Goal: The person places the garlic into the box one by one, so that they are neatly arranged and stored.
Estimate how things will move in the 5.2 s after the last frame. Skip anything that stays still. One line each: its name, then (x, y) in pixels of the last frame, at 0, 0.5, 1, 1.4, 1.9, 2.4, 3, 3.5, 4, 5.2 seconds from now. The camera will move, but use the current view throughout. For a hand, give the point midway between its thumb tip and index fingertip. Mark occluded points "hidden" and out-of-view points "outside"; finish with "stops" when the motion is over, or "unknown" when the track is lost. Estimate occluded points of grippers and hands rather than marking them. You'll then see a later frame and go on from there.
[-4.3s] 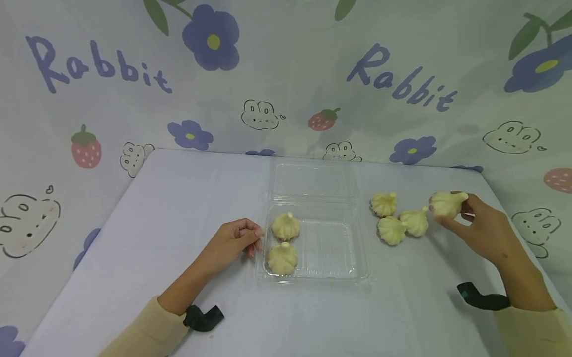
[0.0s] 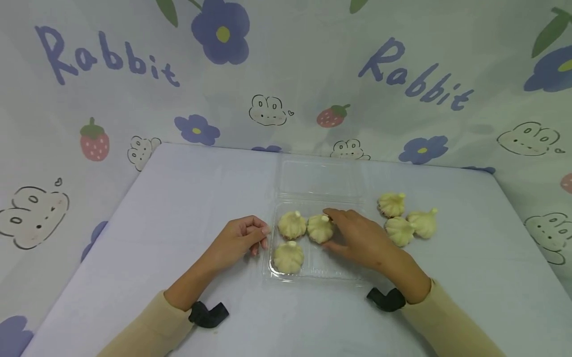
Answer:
right hand: (320, 231) (320, 231) (321, 230) (326, 231) (346, 230) (371, 230) (400, 231) (402, 231) (400, 232) (392, 233)

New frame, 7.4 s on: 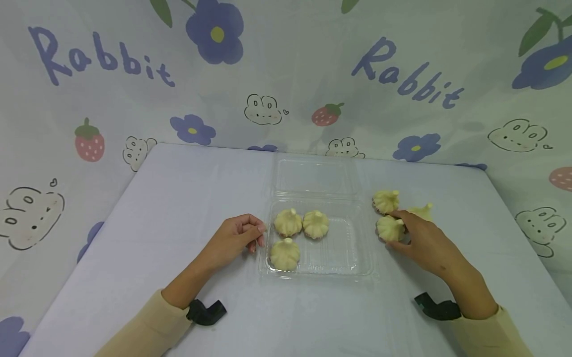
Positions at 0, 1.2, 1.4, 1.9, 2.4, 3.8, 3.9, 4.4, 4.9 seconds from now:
white garlic bulb: (390, 229) (395, 224) (396, 222) (381, 226) (354, 237) (314, 258) stops
right hand: (386, 231) (393, 226) (394, 225) (379, 230) (351, 241) (314, 259) (313, 259) (315, 259) (318, 258)

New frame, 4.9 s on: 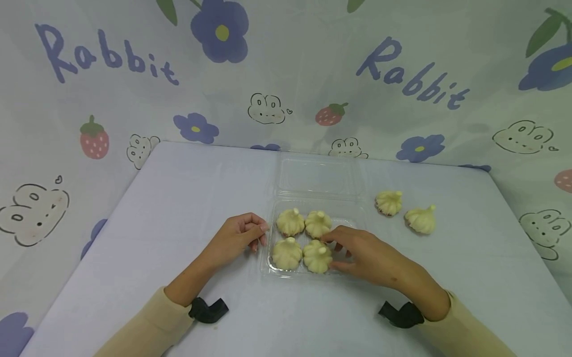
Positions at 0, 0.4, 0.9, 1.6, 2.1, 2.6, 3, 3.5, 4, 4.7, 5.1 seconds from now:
right hand: (321, 258) (326, 256) (334, 252) (360, 244) (380, 237) (405, 230) (418, 224) (432, 215) (428, 213) (419, 219) (420, 220)

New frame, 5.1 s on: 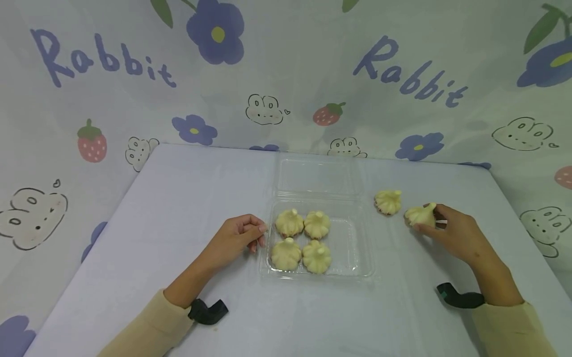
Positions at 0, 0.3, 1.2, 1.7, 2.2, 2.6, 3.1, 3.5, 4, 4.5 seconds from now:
white garlic bulb: (420, 216) (420, 217) (420, 216) (419, 216) (421, 216) (421, 216) (419, 215) (415, 214) (406, 215) (393, 214)
right hand: (420, 219) (419, 219) (419, 220) (421, 220) (421, 220) (422, 219) (419, 218) (415, 216) (406, 219) (394, 219)

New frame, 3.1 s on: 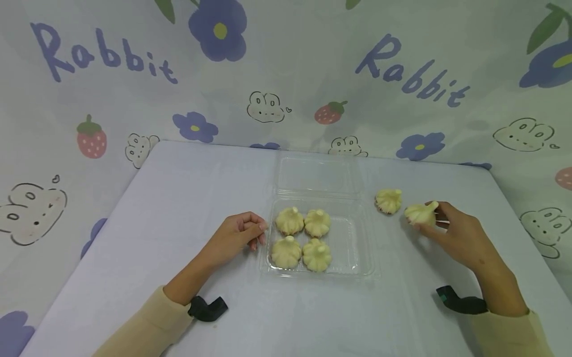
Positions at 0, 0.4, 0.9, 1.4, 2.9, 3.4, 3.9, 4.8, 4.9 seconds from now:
white garlic bulb: (421, 214) (417, 213) (408, 214) (395, 212) (348, 220) (343, 224) stops
right hand: (420, 217) (416, 216) (407, 218) (395, 218) (349, 224) (345, 228) (343, 228) (346, 223) (346, 223)

